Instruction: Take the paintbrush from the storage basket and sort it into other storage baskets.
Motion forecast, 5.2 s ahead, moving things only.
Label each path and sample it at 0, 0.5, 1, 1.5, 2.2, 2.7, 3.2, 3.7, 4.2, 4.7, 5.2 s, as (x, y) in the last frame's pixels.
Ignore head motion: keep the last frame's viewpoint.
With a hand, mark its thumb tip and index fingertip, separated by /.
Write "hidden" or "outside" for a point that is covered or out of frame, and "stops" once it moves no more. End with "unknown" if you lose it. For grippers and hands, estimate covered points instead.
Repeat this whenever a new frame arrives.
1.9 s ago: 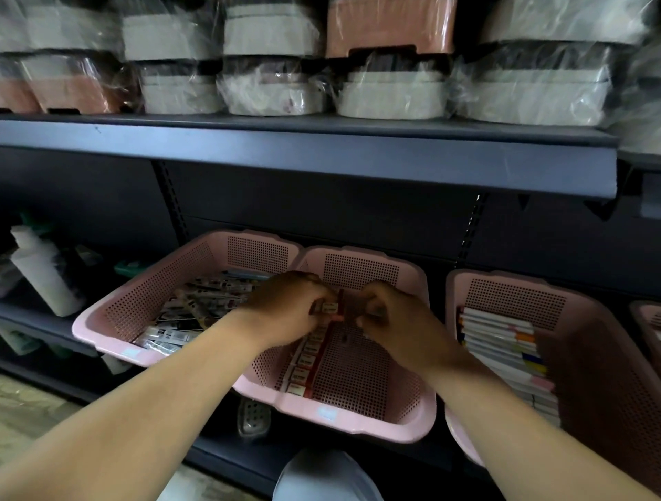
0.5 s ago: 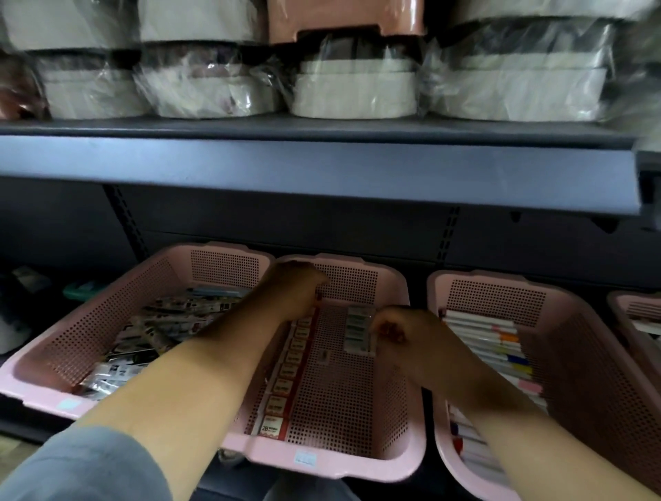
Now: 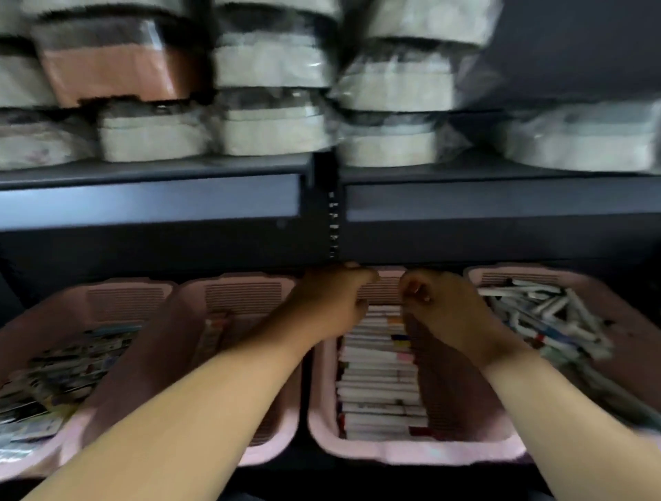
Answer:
green and white eraser: hidden hidden hidden (602, 382) (410, 305) (243, 352) (266, 388) (265, 376) (269, 368) (268, 367) (263, 367)
white marker with pink band: hidden hidden hidden (617, 340) (484, 288) (316, 306) (309, 314) (297, 316) (298, 317) (297, 317) (281, 307)
left hand: (370, 298)/(380, 268) (587, 365)/(599, 347) (572, 406)/(599, 406) (595, 381)/(588, 372) (407, 311)/(401, 294) (252, 345)/(240, 344) (262, 404)/(267, 383) (253, 363)/(257, 367) (260, 362)/(262, 356) (263, 355)/(265, 350) (262, 329)/(259, 325)
right hand: (403, 298)/(399, 296) (611, 346)/(607, 343) (621, 403)/(614, 397) (619, 350)/(610, 338) (470, 304)/(477, 311) (305, 321)/(313, 325) (296, 329)/(307, 331) (283, 332)/(293, 333) (282, 335)/(292, 334) (282, 333)/(292, 332) (270, 327)/(272, 328)

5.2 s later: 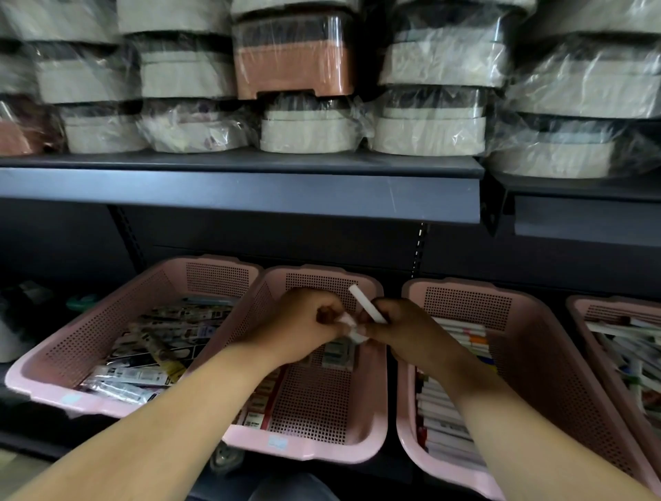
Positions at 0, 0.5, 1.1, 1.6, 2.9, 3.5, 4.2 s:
green and white eraser: (351, 327) (340, 361) (341, 374) (342, 374) hidden hidden hidden
white marker with pink band: (371, 308) (378, 312) (381, 314) (381, 315) (478, 342) (497, 353) (475, 376)
left hand: (349, 326)/(346, 322) (343, 364)/(348, 365) (333, 371)/(337, 369) (336, 368)/(337, 368) (466, 331)/(468, 312) (491, 360)/(495, 360) (472, 367)/(473, 371)
right hand: (358, 326)/(361, 327) (378, 326)/(377, 333) (381, 332)/(383, 340) (380, 332)/(382, 341) (477, 336)/(471, 337) (529, 338)/(526, 345) (625, 355)/(618, 354)

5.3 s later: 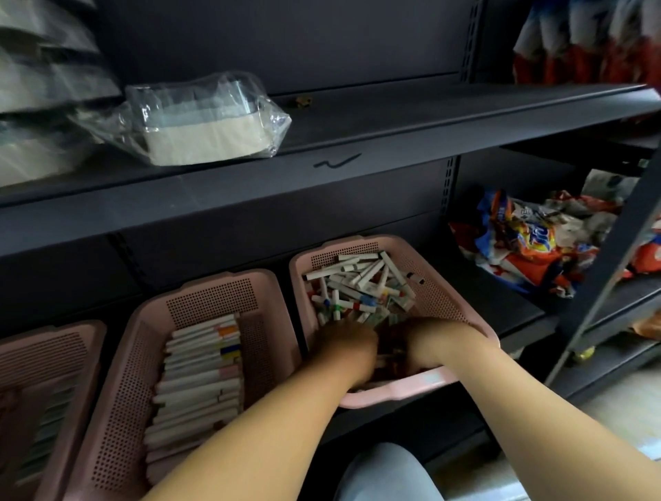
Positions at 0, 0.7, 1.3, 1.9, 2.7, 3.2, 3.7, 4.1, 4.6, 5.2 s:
white marker with blue band: hidden (395, 350) (272, 281) (132, 358) (208, 390) (208, 390) (208, 390) (208, 390) (208, 390) hidden
white marker with yellow band: hidden (408, 360) (287, 302) (170, 322) (188, 336) (186, 357) (195, 428) (178, 432) (178, 432) hidden
red-sleeved eraser: hidden hidden hidden hidden hidden hidden hidden (159, 366) (82, 375) outside
green and white eraser: hidden hidden hidden hidden hidden hidden hidden (187, 357) (119, 387) (14, 433)
left hand: (361, 347)/(363, 342) (375, 347)/(379, 347) (249, 300)/(255, 302) (81, 373)/(101, 364) (162, 373)/(163, 383) (170, 365)/(183, 360) (178, 441)/(176, 430) (168, 376)/(174, 350) (78, 368)/(80, 376) outside
right hand: (402, 364)/(391, 342) (387, 322)/(394, 294) (325, 310)/(322, 300) (202, 325)/(210, 328) (222, 330)/(225, 333) (218, 340)/(215, 337) (223, 337)/(230, 339) (171, 384)/(178, 350) (79, 385)/(94, 384) outside

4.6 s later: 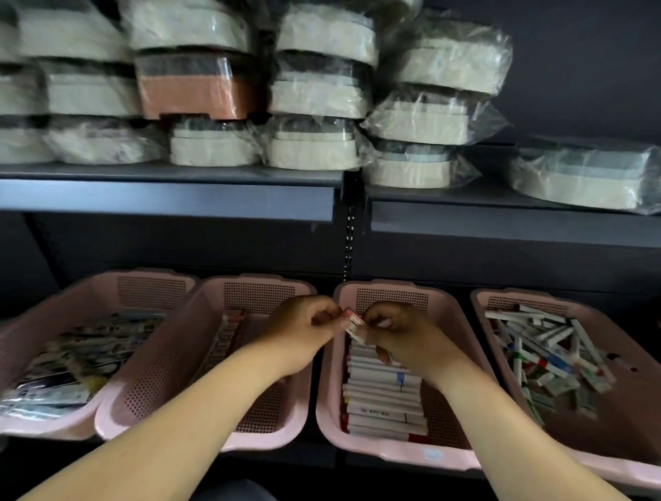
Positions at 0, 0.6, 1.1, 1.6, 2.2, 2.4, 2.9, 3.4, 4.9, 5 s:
red-sleeved eraser: (353, 323) (270, 324) (195, 344) (215, 319) (222, 314) (222, 313) hidden hidden (226, 312) (226, 312)
green and white eraser: (367, 343) (299, 345) (271, 351) (277, 349) (280, 346) (280, 347) (279, 347) (267, 336) (270, 385) (270, 385)
left hand: (356, 318)/(346, 323) (282, 313)/(286, 287) (209, 349)/(203, 350) (231, 317)/(226, 328) (225, 311)/(237, 314) (225, 309)/(240, 311) (226, 304)/(242, 304) (253, 311)/(261, 304) (264, 381)/(271, 373) (263, 382)/(270, 373)
right hand: (354, 330)/(358, 333) (273, 316)/(276, 323) (252, 322)/(258, 329) (266, 326)/(269, 335) (270, 323)/(272, 335) (269, 323)/(272, 335) (272, 327)/(272, 336) (277, 337)/(265, 302) (307, 328)/(301, 326) (308, 328)/(302, 327)

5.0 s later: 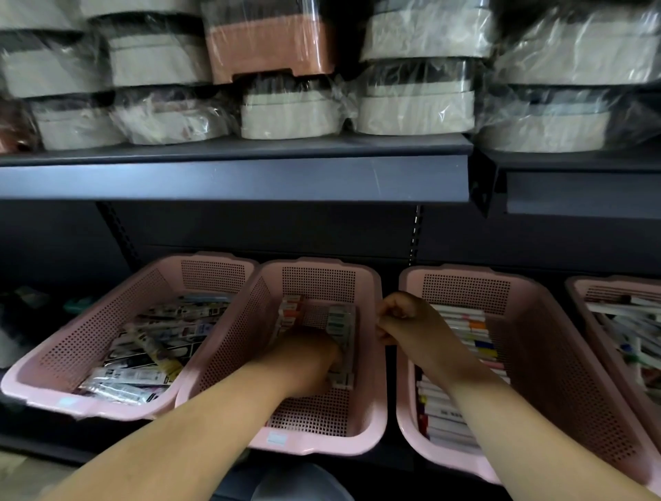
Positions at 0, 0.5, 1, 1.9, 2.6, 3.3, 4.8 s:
white marker with green cap: hidden hidden hidden hidden hidden outside (475, 342)
white marker with green band: hidden hidden hidden hidden outside outside (507, 320)
left hand: (331, 374)/(336, 364) (329, 373)/(327, 363) (337, 377)/(337, 363) outside outside/(653, 400) outside (470, 334)/(489, 317)
right hand: (381, 321)/(375, 319) (381, 321)/(373, 320) (414, 315)/(407, 316) outside outside outside (550, 324)/(553, 340)

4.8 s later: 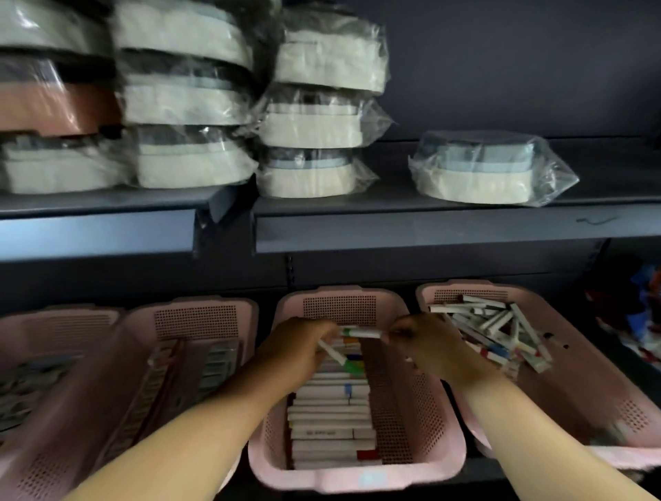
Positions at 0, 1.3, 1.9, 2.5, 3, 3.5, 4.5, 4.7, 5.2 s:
white marker with green cap: (340, 357) (334, 395) (334, 395) (334, 395) hidden hidden hidden hidden hidden
white marker with green band: (358, 333) (340, 352) (336, 368) hidden hidden hidden hidden hidden hidden
green and white eraser: hidden hidden (344, 331) (239, 352) (192, 436) (203, 439) (195, 442) (188, 447) (188, 447)
green and white eraser: hidden hidden (365, 330) hidden hidden hidden (276, 357) (252, 368) (201, 389)
left hand: (329, 351)/(344, 333) (326, 346)/(337, 348) (349, 335)/(350, 333) (253, 358)/(255, 342) (203, 439)/(195, 438) (205, 445)/(231, 419) (200, 445)/(210, 421) (215, 406)/(224, 381) (208, 391)/(210, 381)
right hand: (385, 332)/(390, 345) (392, 351)/(381, 357) (346, 340)/(344, 314) (264, 343)/(263, 345) (266, 360)/(267, 366) (271, 364)/(270, 370) (269, 357)/(265, 358) (238, 357)/(245, 352) (212, 378)/(220, 373)

